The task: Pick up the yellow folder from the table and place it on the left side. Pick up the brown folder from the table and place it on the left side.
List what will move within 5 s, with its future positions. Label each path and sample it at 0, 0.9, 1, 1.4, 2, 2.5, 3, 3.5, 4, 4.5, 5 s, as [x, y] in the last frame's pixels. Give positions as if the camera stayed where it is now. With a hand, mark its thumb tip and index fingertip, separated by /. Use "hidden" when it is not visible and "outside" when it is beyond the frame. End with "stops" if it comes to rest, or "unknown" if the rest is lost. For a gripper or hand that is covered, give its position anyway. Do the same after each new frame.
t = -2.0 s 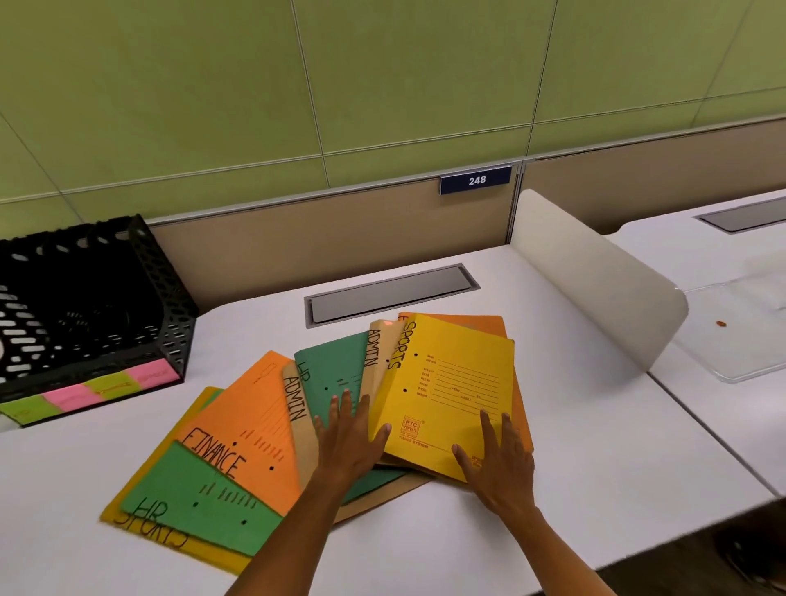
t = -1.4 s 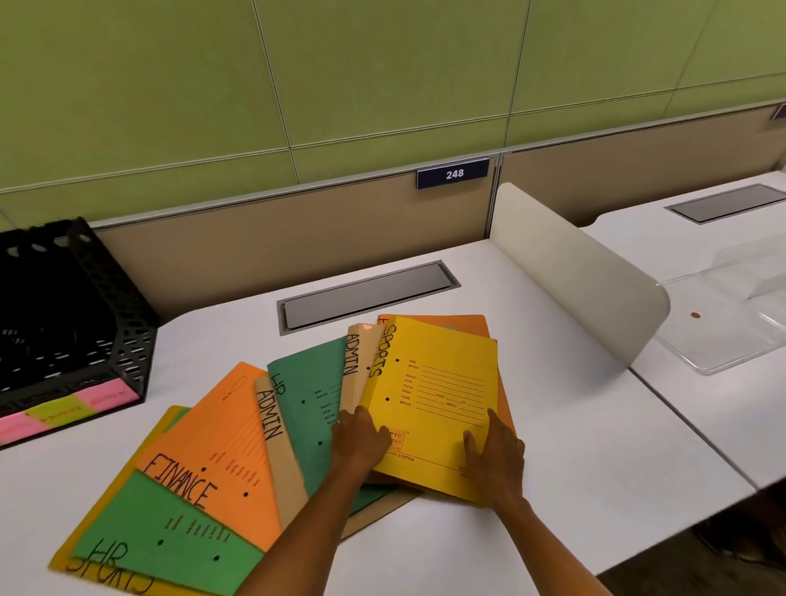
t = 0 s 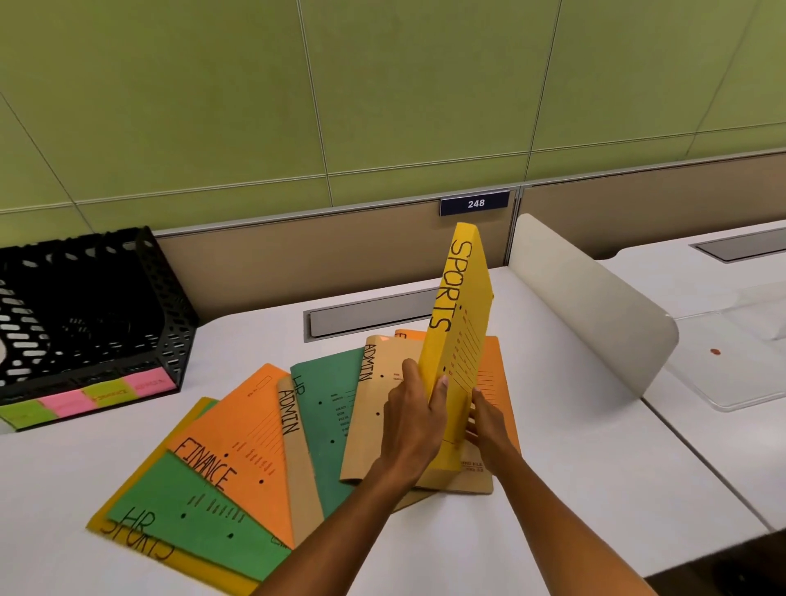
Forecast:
yellow SPORTS folder: [457, 344] [360, 366] [341, 375] [264, 413] [86, 499] [15, 561] outside outside stops
left hand: [443, 375]/[428, 377] [318, 413]/[303, 398] [293, 420]/[285, 410] [174, 465]/[177, 449] outside outside outside outside [50, 541]/[40, 528] [143, 518]/[115, 515] [214, 501]/[161, 516]
right hand: [475, 388]/[467, 390] [409, 389]/[413, 384] [397, 395]/[401, 389] [323, 430]/[332, 422] [124, 528]/[130, 522] [27, 583]/[68, 553] outside/[34, 581] outside/[53, 566] [125, 542]/[163, 512] [255, 482]/[286, 458] [395, 417]/[418, 400]

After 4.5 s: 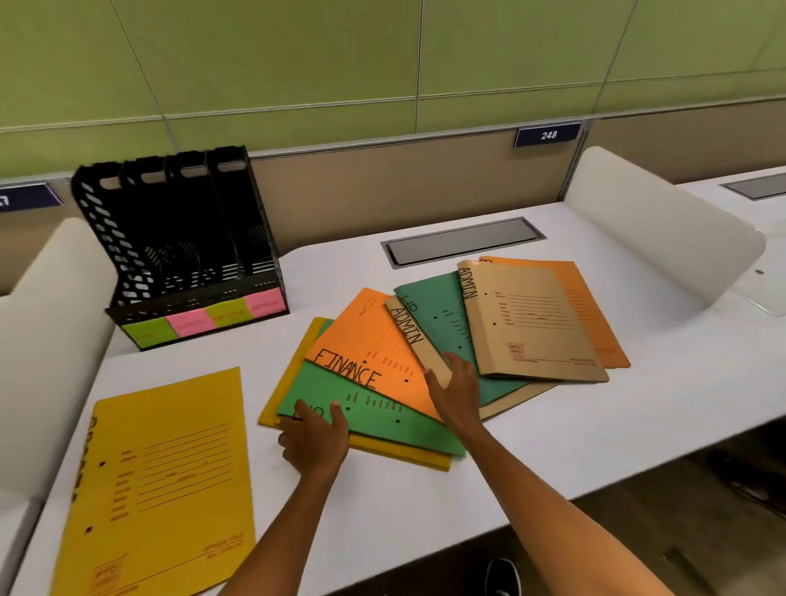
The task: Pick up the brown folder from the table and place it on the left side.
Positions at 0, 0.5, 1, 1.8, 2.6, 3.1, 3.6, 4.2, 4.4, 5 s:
brown ADMIN folder: [531, 322] [531, 322] [514, 328] [539, 312] [560, 295] [568, 298] [583, 288] [597, 288] [605, 285] [507, 293]
orange FINANCE folder: [587, 310] [587, 310] [587, 310] [598, 282] [590, 285] stops
dark green HR folder: [445, 326] [445, 326] [445, 326] [480, 307] [510, 287] stops
brown ADMIN folder: [421, 347] [421, 347] [421, 347] [470, 328] [493, 309] stops
orange FINANCE folder: [372, 348] [372, 348] [388, 344] [428, 282] [452, 265] stops
bright green HR folder: [368, 412] [368, 412] [357, 399] [415, 307] [449, 288] stops
yellow SPORTS folder: [381, 449] [381, 449] [332, 410] [400, 314] [437, 301] stops
left hand: [333, 405]/[298, 406] [382, 393]/[336, 407] [404, 375]/[363, 386] [475, 323]/[444, 318] [537, 292]/[516, 281] [570, 293]/[541, 290] [607, 283]/[580, 269] [625, 286]/[612, 271] [621, 290]/[609, 273] [512, 319]/[476, 281]
right hand: [428, 372]/[445, 354] [521, 322]/[535, 309] [552, 325]/[577, 313] [576, 305]/[595, 297] [603, 305]/[616, 304] [604, 305]/[617, 306] [627, 286]/[622, 296] [641, 285]/[628, 295] [638, 283]/[628, 292] [555, 291]/[542, 300]

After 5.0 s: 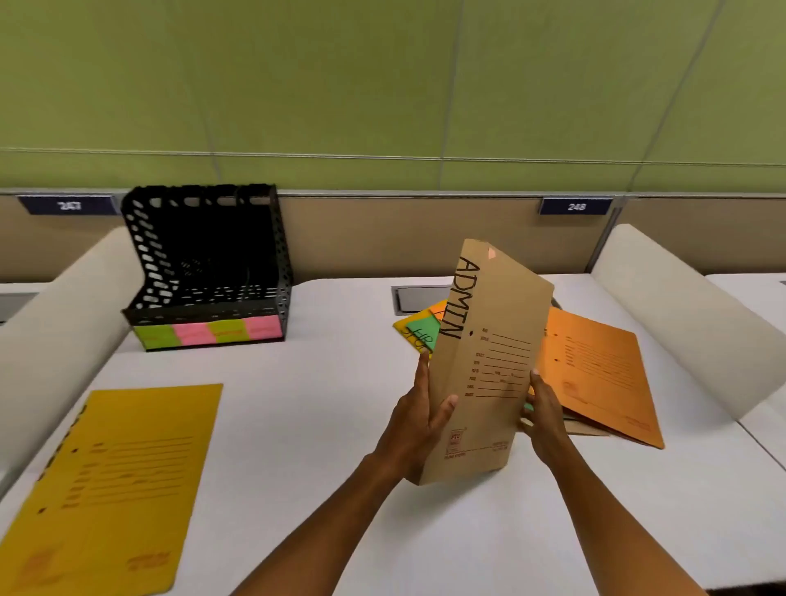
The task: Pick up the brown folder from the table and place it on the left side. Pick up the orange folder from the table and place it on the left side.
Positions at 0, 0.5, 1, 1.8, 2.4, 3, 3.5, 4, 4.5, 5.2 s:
brown ADMIN folder: [485, 362] [359, 398] [317, 445] [318, 470] [304, 462] stops
orange FINANCE folder: [596, 372] [596, 372] [596, 372] [596, 372] [596, 372] [596, 372] [596, 372] [596, 372] [580, 379] [574, 382]
left hand: [461, 393]/[430, 347] [280, 415]/[276, 393] [243, 467]/[236, 445] [260, 485]/[235, 455] [340, 473]/[314, 430] [451, 458]/[429, 412] [543, 419]/[515, 384] [590, 384]/[553, 360] [582, 376]/[547, 360] [581, 367]/[573, 371]
right hand: [533, 371]/[522, 376] [401, 401]/[409, 406] [344, 435]/[373, 433] [336, 469]/[372, 454] [379, 483]/[425, 444] [495, 466]/[544, 446] [591, 431]/[630, 419] [638, 402]/[669, 397] [640, 384]/[657, 387] [645, 389]/[653, 397]

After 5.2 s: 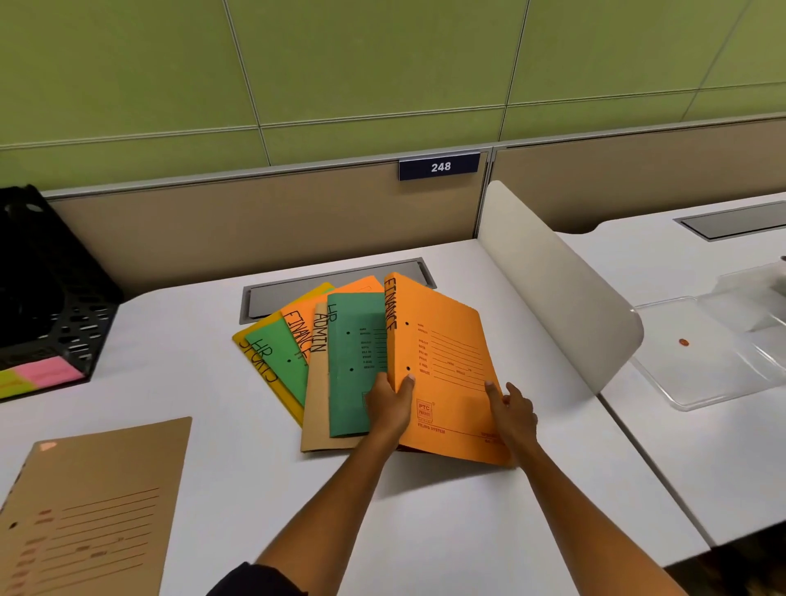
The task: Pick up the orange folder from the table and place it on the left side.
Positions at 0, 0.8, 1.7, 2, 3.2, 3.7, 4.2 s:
orange FINANCE folder: [442, 371] [429, 335] [256, 408] [185, 424] [259, 433] [280, 428] [297, 430]
dark green HR folder: [359, 360] [359, 360] [359, 360] [393, 360] [430, 299] stops
brown ADMIN folder: [316, 391] [316, 391] [316, 391] [318, 389] [380, 321] [389, 331] [389, 331]
orange FINANCE folder: [301, 326] [301, 326] [301, 326] [296, 326] [340, 297] stops
bright green HR folder: [280, 356] [280, 356] [290, 364] [293, 367] [339, 327] stops
yellow SPORTS folder: [269, 380] [269, 380] [285, 326] [291, 306] [330, 345] [341, 350] [341, 350]
left hand: [408, 373]/[403, 378] [407, 450]/[383, 427] [145, 505]/[153, 497] [85, 502]/[107, 488] [181, 469]/[198, 464] [211, 462]/[222, 458] [218, 475]/[218, 472]
right hand: [490, 383]/[507, 385] [437, 417]/[431, 417] [337, 443]/[347, 431] [317, 435]/[334, 404] [391, 377]/[374, 354] [353, 393]/[359, 376] [339, 424]/[352, 412]

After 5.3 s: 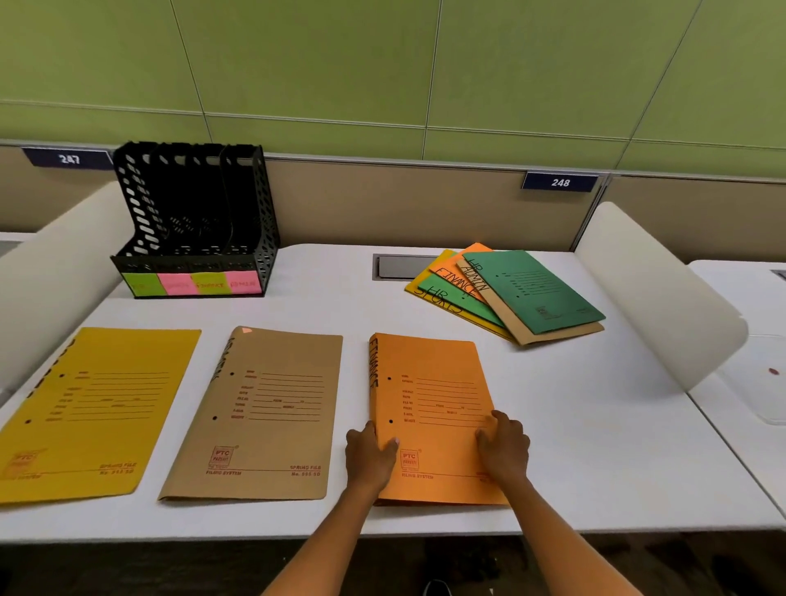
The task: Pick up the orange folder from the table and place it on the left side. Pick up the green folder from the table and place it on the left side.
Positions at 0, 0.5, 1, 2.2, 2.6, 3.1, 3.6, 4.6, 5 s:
orange FINANCE folder: [434, 415] [421, 411] [402, 408] stops
dark green HR folder: [531, 290] [531, 290] [531, 290] [531, 290] [531, 290] [528, 293] [532, 304] [606, 272] [612, 305]
left hand: [397, 433]/[385, 429] [380, 438]/[367, 424] [422, 395]/[390, 361] [550, 324]/[523, 307] [547, 310]/[523, 299] [540, 297]/[514, 289] [551, 298]/[522, 294] [645, 317]/[623, 281] unknown
right hand: [481, 428]/[495, 413] [468, 434]/[481, 413] [492, 397]/[522, 371] [591, 319]/[613, 307] [578, 304]/[596, 297] [577, 298]/[587, 295] [595, 304]/[601, 310] [628, 320]/[591, 337] unknown

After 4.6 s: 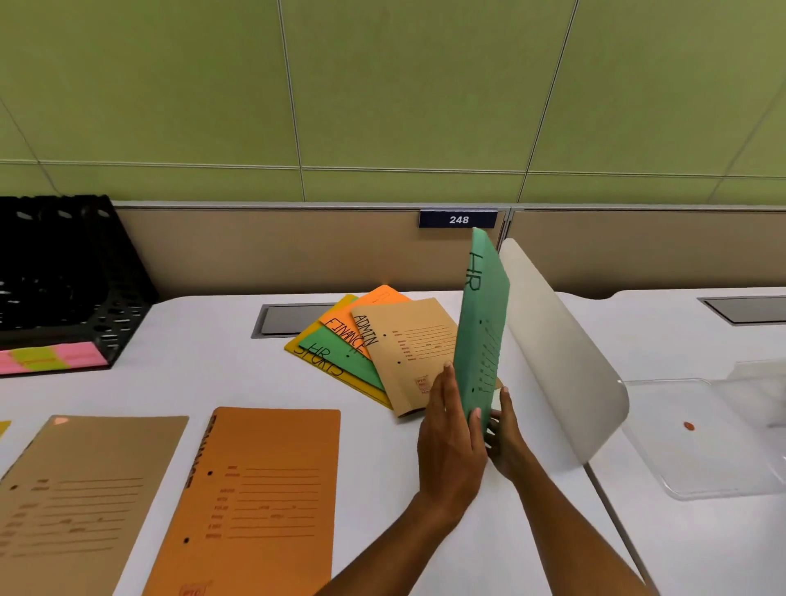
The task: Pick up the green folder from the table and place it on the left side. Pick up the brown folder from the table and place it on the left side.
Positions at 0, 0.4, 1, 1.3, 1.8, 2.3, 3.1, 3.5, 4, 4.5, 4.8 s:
dark green HR folder: [481, 329] [481, 372] [479, 454] [452, 483] [451, 527] [451, 515] stops
brown ADMIN folder: [411, 351] [411, 351] [411, 351] [411, 351] [411, 351] [411, 351] [411, 351] [411, 351] [411, 351] [431, 345] [429, 344]

